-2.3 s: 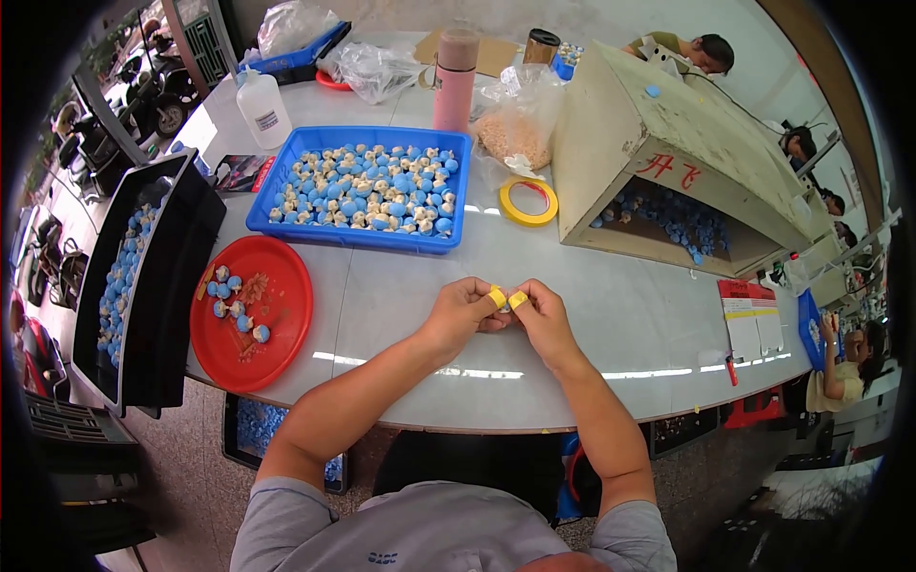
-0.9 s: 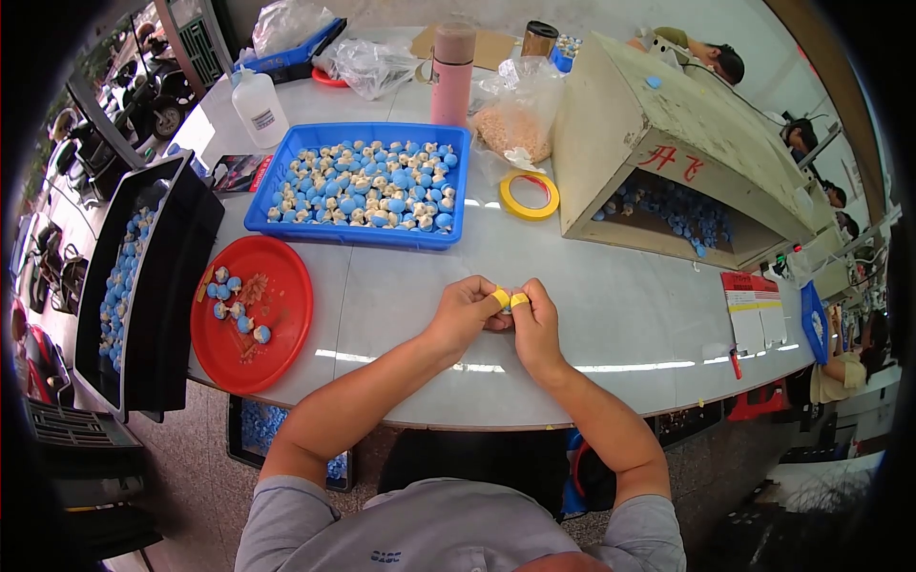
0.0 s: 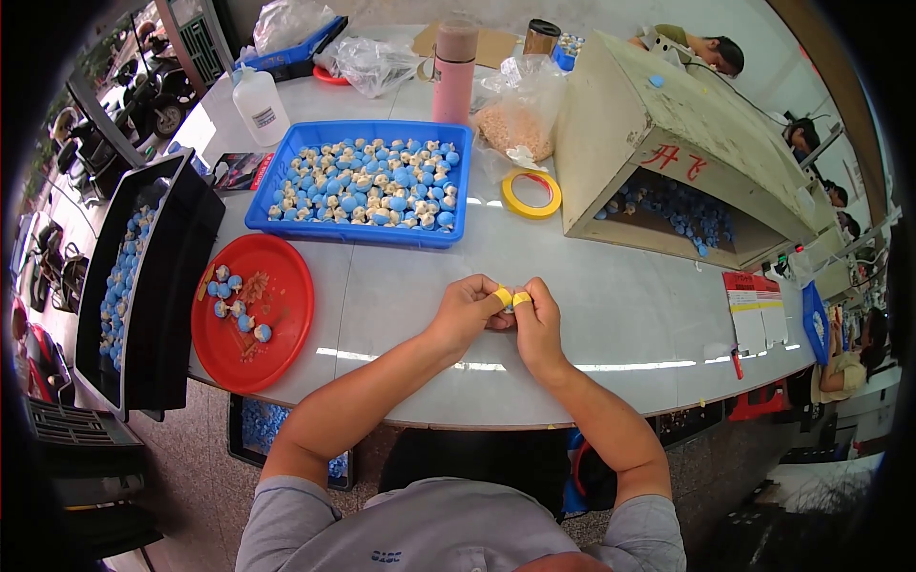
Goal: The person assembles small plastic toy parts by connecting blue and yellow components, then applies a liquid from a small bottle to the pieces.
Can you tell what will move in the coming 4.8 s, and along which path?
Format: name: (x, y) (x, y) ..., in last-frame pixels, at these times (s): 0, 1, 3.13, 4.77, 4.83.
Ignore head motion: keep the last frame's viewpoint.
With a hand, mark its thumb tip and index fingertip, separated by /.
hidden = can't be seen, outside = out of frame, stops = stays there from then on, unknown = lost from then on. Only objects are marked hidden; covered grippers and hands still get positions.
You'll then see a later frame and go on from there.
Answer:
blue and cream toy head: hidden (530, 309) (504, 282) stops

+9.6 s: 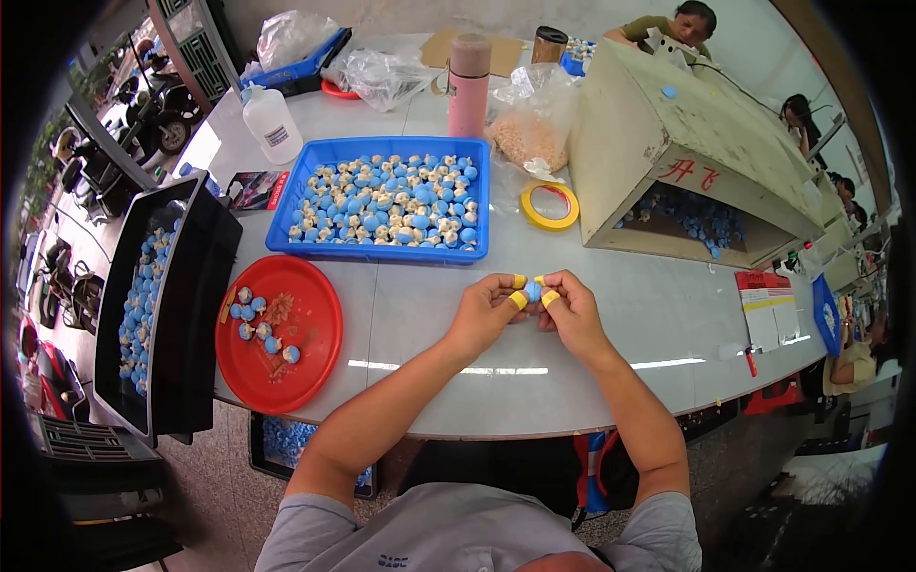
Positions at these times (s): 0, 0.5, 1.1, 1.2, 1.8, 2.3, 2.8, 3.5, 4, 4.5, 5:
blue and cream toy head: (532, 292) (532, 306) (530, 317) (530, 319) (529, 305) (282, 306) (271, 324) stops
blue and cream toy head: hidden hidden hidden hidden hidden hidden hidden (555, 322) (524, 331) (527, 323) (530, 328)
small translucent glue bottle: hidden hidden hidden hidden hidden (732, 348) (732, 348) (732, 348) (730, 351) (660, 322) (586, 334)
left hand: (521, 289)/(525, 283) (525, 305)/(528, 303) (523, 318)/(526, 316) (523, 318)/(526, 315) (533, 306)/(524, 301) (288, 308)/(279, 300) (373, 317)/(362, 282) (551, 347)/(556, 320) (524, 335)/(528, 316) (529, 325)/(532, 311) (533, 330)/(535, 320)
right hand: (547, 288)/(541, 285) (544, 306)/(538, 301) (540, 320)/(542, 316) (541, 322)/(543, 316) (551, 297)/(544, 292) (641, 248)/(643, 241) (631, 218)/(639, 201) (546, 331)/(552, 304) (717, 350)/(743, 356) (651, 325)/(658, 319) (569, 334)/(579, 317)

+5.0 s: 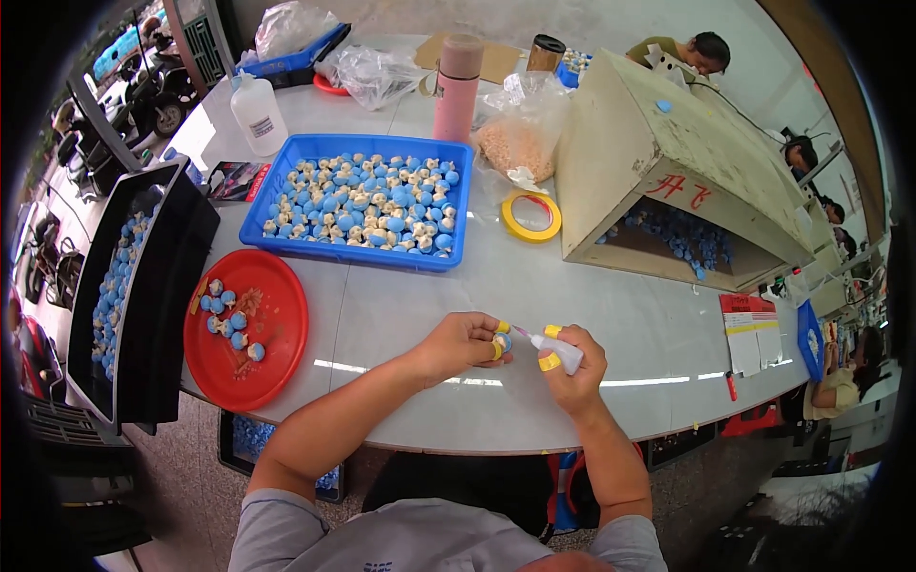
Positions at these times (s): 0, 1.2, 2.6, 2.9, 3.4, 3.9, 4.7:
small translucent glue bottle: (560, 352) (545, 368) (545, 369) (544, 369) (544, 369) (543, 368) (626, 343)
right hand: (542, 350)/(554, 334) (531, 362)/(543, 356) (526, 363)/(539, 359) (525, 363)/(537, 357) (524, 364)/(537, 358) (524, 363)/(536, 357) (617, 347)/(630, 332)

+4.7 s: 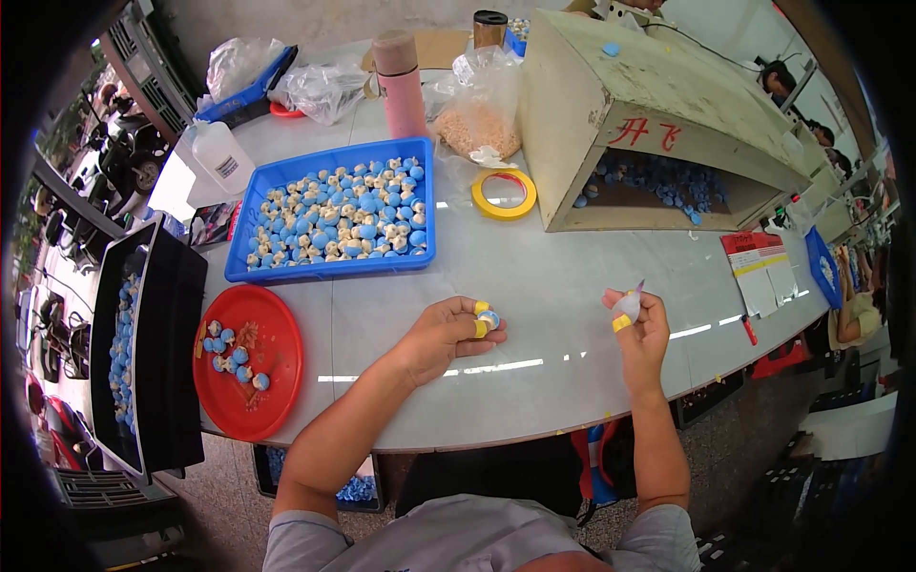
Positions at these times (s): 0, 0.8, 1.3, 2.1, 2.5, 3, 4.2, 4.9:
blue and cream toy head: (488, 320) (484, 318) (487, 324) (487, 312) (471, 289) (469, 286) (484, 296) (490, 302)
small blue plastic cap piece: hidden hidden hidden hidden (545, 261) (495, 284) (499, 292) (495, 301)
left hand: (486, 322)/(491, 310) (484, 325)/(487, 309) (492, 329)/(491, 316) (491, 320)/(487, 304) (478, 292)/(473, 279) (471, 286)/(466, 274) (468, 296)/(478, 285) (481, 302)/(487, 292)
right hand: (619, 311)/(631, 294) (694, 298)/(705, 293) (608, 182)/(615, 176) (608, 185)/(617, 176) (551, 255)/(551, 243) (502, 290)/(495, 273) (502, 299)/(500, 283) (500, 309)/(499, 291)

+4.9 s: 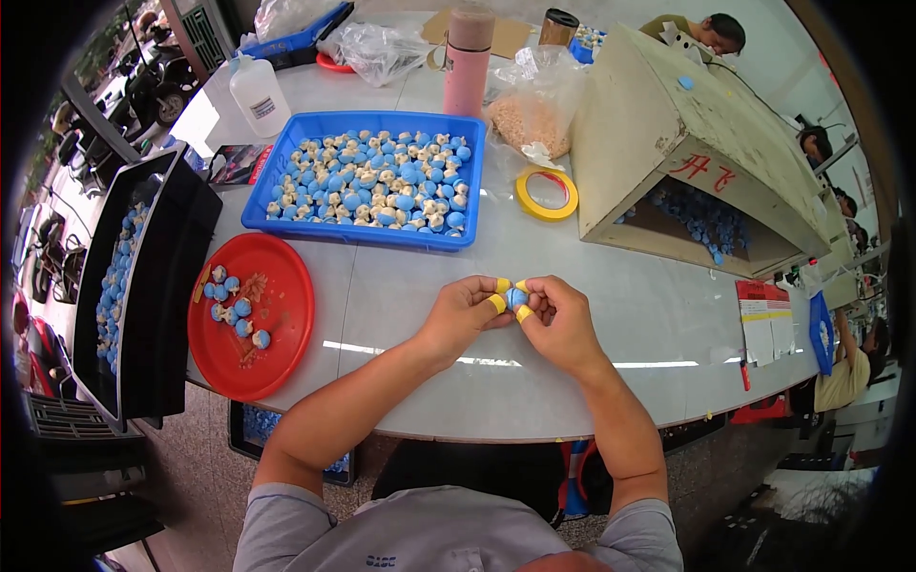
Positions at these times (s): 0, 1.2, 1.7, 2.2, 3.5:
blue and cream toy head: (512, 297) (512, 302) (512, 303) (507, 311) (511, 320)
small blue plastic cap piece: (520, 297) (518, 302) (518, 303) (508, 306) (512, 317)
left hand: (505, 296)/(511, 287) (507, 298)/(513, 295) (505, 292)/(509, 291) (502, 294)/(509, 303) (510, 301)/(509, 310)
right hand: (523, 307)/(525, 288) (527, 310)/(524, 294) (520, 307)/(521, 298) (516, 296)/(518, 307) (520, 304)/(528, 320)

